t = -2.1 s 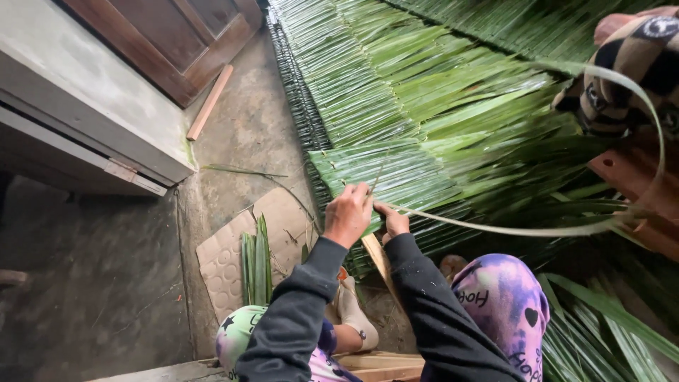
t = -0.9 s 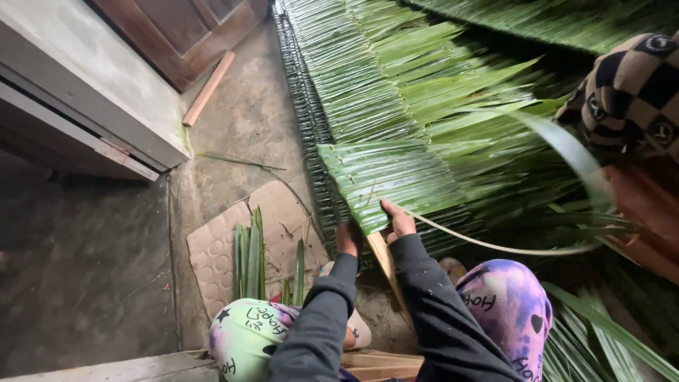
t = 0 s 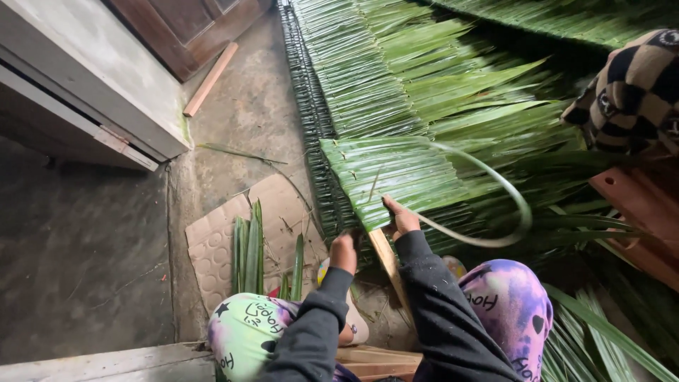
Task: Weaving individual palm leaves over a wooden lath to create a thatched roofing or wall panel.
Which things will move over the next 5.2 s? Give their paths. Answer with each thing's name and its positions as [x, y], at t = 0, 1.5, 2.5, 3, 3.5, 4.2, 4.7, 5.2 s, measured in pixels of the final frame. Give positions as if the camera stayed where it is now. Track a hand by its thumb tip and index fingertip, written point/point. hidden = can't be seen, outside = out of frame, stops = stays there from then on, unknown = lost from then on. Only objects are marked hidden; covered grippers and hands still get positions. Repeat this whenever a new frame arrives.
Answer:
long thin stitching strip: [525, 218] [505, 240] [356, 140] [223, 109] [375, 161] [427, 155] [427, 154] [405, 122]
left hand: [348, 240]/[353, 243] [372, 213]/[368, 210] [366, 186]/[368, 192] outside [382, 162]/[386, 163] [403, 186]/[406, 188] [404, 200]/[410, 196] [379, 213]/[379, 206]
right hand: [381, 195]/[387, 196] [382, 191]/[392, 203] [374, 195]/[389, 204] [375, 198]/[389, 206] [373, 227]/[384, 216] [387, 223]/[400, 217] [383, 206]/[388, 210] [376, 206]/[373, 208]

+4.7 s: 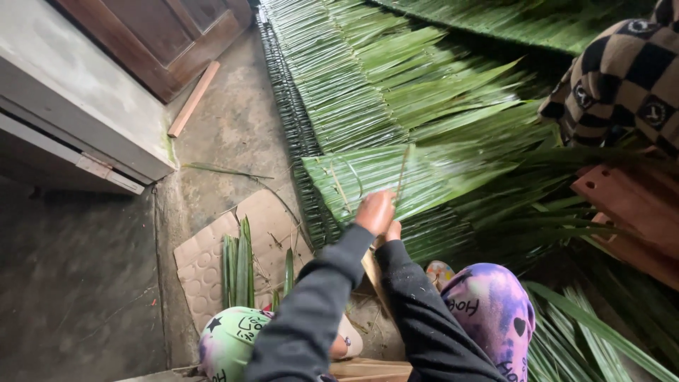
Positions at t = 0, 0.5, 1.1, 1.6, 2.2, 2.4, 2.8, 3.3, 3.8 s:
long thin stitching strip: [407, 159] [384, 129] [507, 259] [500, 142] [642, 197] [614, 183] [432, 103] stops
left hand: [388, 207]/[394, 203] [364, 222]/[363, 216] [433, 333]/[429, 328] [370, 241]/[368, 245] [425, 293]/[421, 305] [421, 305]/[423, 306] [341, 201]/[323, 207] [357, 197]/[332, 200] [358, 193]/[334, 199]
right hand: [369, 214]/[375, 218] [363, 214]/[360, 217] [368, 215]/[368, 215] [359, 210]/[371, 219] [362, 202]/[377, 211] [369, 212]/[366, 211] [370, 210]/[373, 215] [370, 202]/[383, 213] [385, 200]/[390, 213]

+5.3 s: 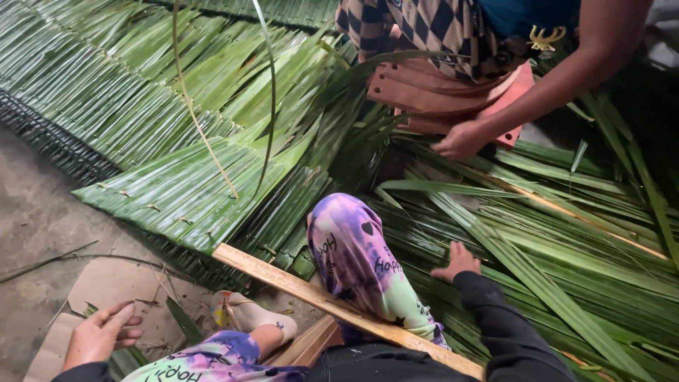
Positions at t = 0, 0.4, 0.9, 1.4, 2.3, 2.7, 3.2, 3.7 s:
bunch of loose palm leaves: [477, 271] [476, 272] [495, 244] [499, 267] [507, 281] stops
left hand: [126, 308]/[132, 309] [126, 310]/[130, 311] [130, 314]/[134, 316] [133, 315]/[136, 317] [137, 318]/[139, 321] [135, 321]/[138, 323] [133, 319]/[137, 322] [132, 317]/[136, 318]
right hand: [431, 274]/[454, 239] [440, 270]/[445, 256] [483, 248]/[494, 229] [476, 243]/[478, 236] [434, 264]/[431, 239] [436, 262]/[430, 251] [443, 259]/[441, 250] [456, 257]/[453, 245]

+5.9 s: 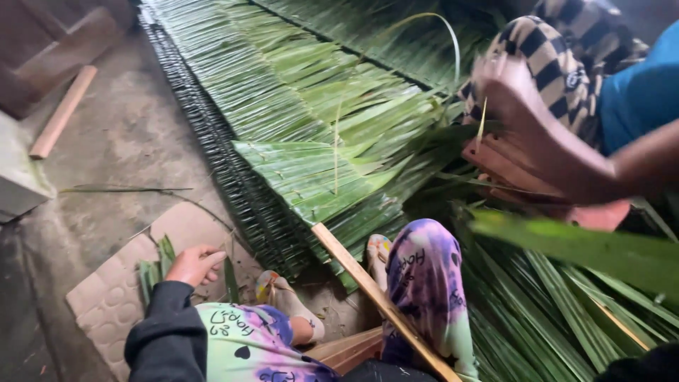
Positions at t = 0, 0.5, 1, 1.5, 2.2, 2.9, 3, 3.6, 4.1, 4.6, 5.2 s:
palm thatch panel on wooden lath: [310, 181] [310, 181] [310, 181] [310, 181] [319, 178] [322, 176] [312, 181] stops
pair of long palm leaves: hidden hidden [605, 52] [360, 254] [331, 250] [328, 251] [323, 252] [330, 248] [313, 253] [316, 258] [324, 258]
left hand: [222, 256]/[217, 254] [223, 259]/[217, 257] [197, 240]/[175, 231] [379, 251]/[386, 228] [307, 266]/[328, 246] [312, 270]/[313, 259] [307, 270]/[311, 261] [313, 249]/[315, 236] [315, 243]/[313, 223] [330, 246]/[327, 230] [305, 266]/[308, 255]

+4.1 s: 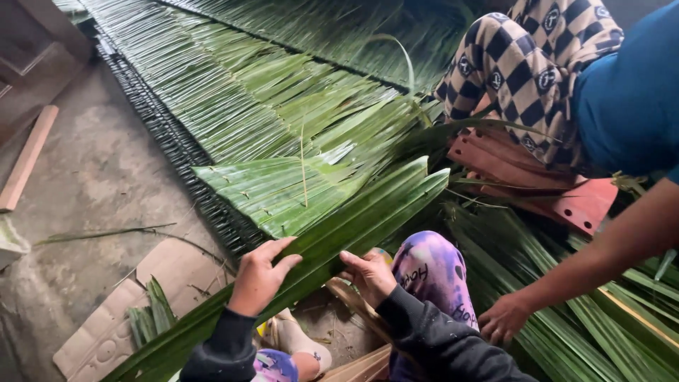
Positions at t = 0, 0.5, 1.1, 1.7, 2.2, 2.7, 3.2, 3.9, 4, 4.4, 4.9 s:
palm thatch panel on wooden lath: [282, 198] [282, 198] [287, 198] [303, 157] [318, 124] [313, 124] [318, 130] [275, 126] [271, 129] [274, 158] [278, 187]
pair of long palm leaves: [297, 271] [301, 275] [310, 273] [297, 249] [283, 266] [260, 282] [239, 275] [241, 285] [242, 285] [248, 277] [257, 273]
left hand: [296, 261]/[292, 240] [314, 260]/[308, 244] [291, 284]/[293, 272] [288, 269]/[284, 257] [276, 283]/[272, 271] [267, 288]/[258, 268] [244, 285]/[233, 268] [238, 299]/[237, 278] [239, 298]/[236, 277] [244, 279]/[247, 269] [264, 260]/[260, 254]
right hand: [346, 257]/[339, 255] [334, 264]/[335, 257] [338, 265]/[333, 265] [354, 270]/[350, 261] [364, 232]/[367, 229] [355, 231]/[361, 224] [359, 226]/[361, 214] [332, 252]/[333, 251] [328, 257]/[329, 252] [322, 266]/[322, 261] [322, 254]/[319, 250]

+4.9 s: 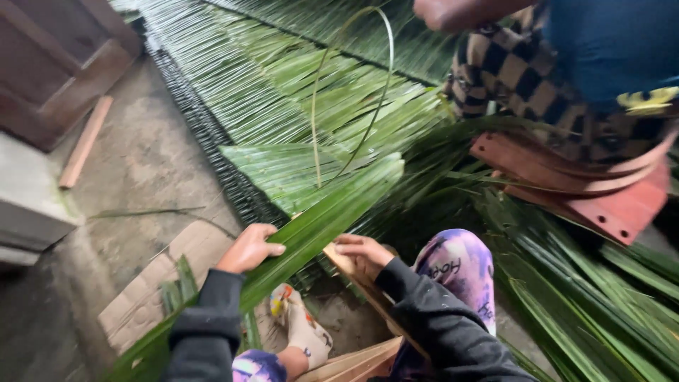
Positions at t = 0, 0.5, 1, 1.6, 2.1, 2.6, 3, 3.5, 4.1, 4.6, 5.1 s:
pair of long palm leaves: [274, 263] [262, 274] [264, 274] stops
left hand: [281, 251]/[278, 245] [289, 249]/[286, 241] [293, 248]/[287, 240] [293, 242]/[285, 237] stops
right hand: [337, 248]/[336, 244] [323, 238]/[335, 244] [322, 219]/[324, 229] [321, 219]/[323, 226] [323, 217]/[326, 225] [323, 217]/[325, 226] [323, 217]/[326, 225] [318, 219]/[322, 230] [317, 227]/[317, 236] [315, 224]/[319, 231] [315, 223]/[322, 229]

